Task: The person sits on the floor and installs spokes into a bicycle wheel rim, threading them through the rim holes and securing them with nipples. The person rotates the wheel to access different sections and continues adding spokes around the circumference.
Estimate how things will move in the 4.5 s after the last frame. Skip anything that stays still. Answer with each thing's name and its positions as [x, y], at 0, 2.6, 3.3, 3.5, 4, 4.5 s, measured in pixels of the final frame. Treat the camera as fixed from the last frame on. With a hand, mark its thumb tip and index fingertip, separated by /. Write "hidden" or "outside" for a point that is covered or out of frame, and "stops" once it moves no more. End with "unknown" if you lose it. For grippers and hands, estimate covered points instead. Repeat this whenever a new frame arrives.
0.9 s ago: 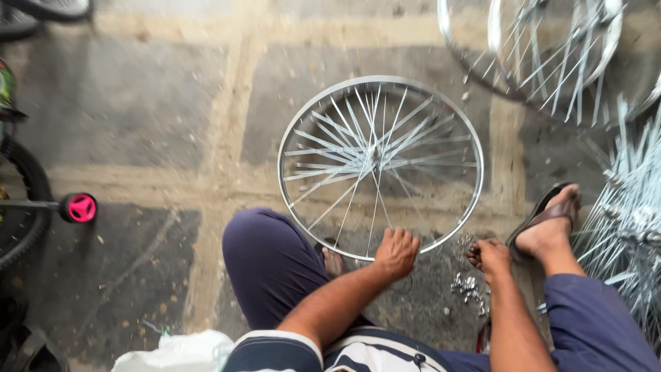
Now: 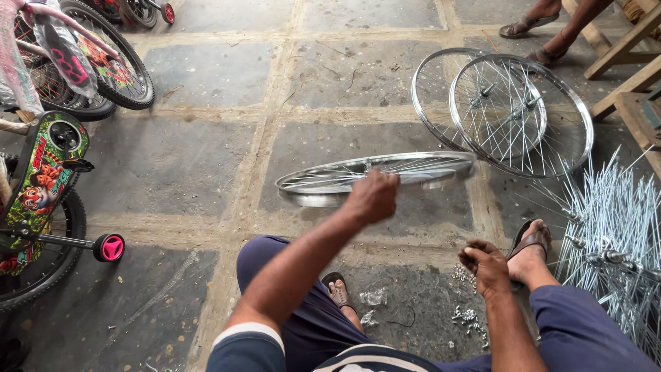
silver spoked bicycle wheel: [374, 173] [416, 219] [420, 211] [426, 214] [416, 223] [372, 212]
left hand: [384, 189]/[388, 191] [424, 171]/[420, 172] [388, 273]/[397, 254] [396, 266]/[400, 255] [386, 242]/[393, 237] [371, 205]/[370, 207]
right hand: [468, 250]/[470, 243] [414, 270]/[416, 255] [400, 268]/[404, 260] [401, 262]/[405, 254] [414, 275]/[413, 269] [383, 303]/[384, 300]

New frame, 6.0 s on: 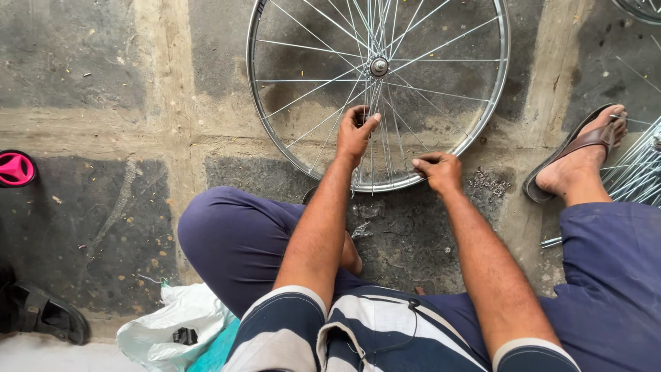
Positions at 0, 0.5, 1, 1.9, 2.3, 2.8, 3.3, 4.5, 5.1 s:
silver spoked bicycle wheel: [379, 67] [383, 65] [382, 76] [379, 75] [386, 73] [383, 73] [382, 73] [367, 60] [373, 86]
left hand: [380, 117]/[368, 107] [373, 121]/[362, 100] [391, 119]/[363, 102] [387, 122]/[377, 108] [381, 123]/[382, 119] [384, 122]/[384, 116] [379, 125]/[381, 117] [372, 133]/[378, 138] [384, 133]/[376, 129]
right hand: [414, 162]/[417, 156] [419, 143]/[418, 137] [397, 50]/[404, 54] [408, 109]/[414, 108] [389, 134]/[398, 125] [389, 141]/[393, 139] [436, 115]/[444, 107] [391, 173]/[384, 171] [418, 163]/[422, 162]

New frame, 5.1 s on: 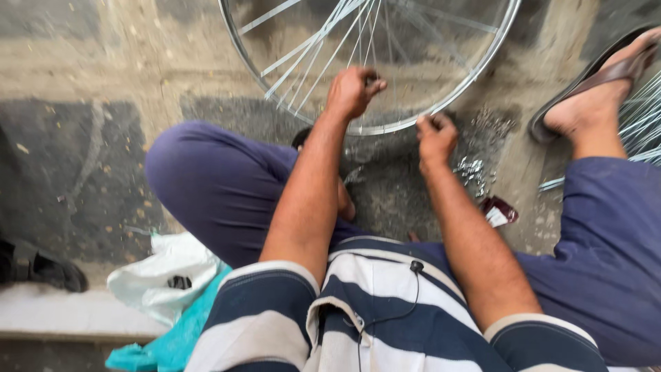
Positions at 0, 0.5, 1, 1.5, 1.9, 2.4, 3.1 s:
silver spoked bicycle wheel: [370, 26] [362, 48] [357, 49] [354, 50] [356, 48] [350, 35] [353, 36]
left hand: [383, 85]/[374, 79] [380, 91]/[364, 73] [404, 114]/[397, 111] [411, 113]/[401, 110] [413, 114]/[402, 111] [416, 124]/[409, 121] [423, 125]/[409, 126]
right hand: [420, 118]/[424, 116] [446, 106]/[448, 107] [443, 119]/[445, 112] [411, 135]/[428, 132] [414, 133]/[430, 137] [417, 131]/[420, 128] [466, 154]/[470, 152]

